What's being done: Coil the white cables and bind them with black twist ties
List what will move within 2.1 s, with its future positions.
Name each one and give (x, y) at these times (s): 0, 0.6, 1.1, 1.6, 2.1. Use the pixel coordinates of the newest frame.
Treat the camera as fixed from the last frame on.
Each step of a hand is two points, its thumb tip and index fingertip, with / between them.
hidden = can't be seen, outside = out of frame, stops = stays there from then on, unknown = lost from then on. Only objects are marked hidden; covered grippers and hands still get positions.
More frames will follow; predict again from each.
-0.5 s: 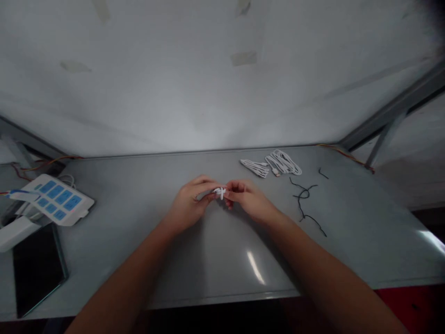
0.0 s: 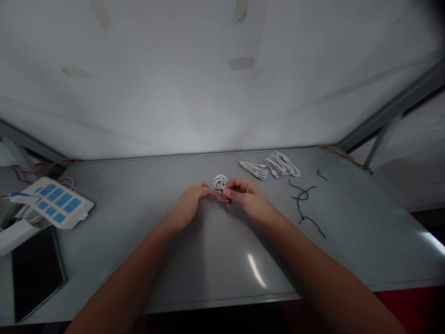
coiled white cable with black twist tie: (220, 186) (220, 193) (217, 186) (209, 178) (209, 179)
left hand: (208, 188)/(219, 202) (214, 195)/(221, 202) (221, 189)/(215, 192) (208, 186)/(209, 183) (202, 184)/(198, 171)
right hand: (222, 192)/(225, 195) (222, 192)/(226, 196) (218, 187)/(220, 191) (261, 170)/(260, 164) (226, 186)/(226, 173)

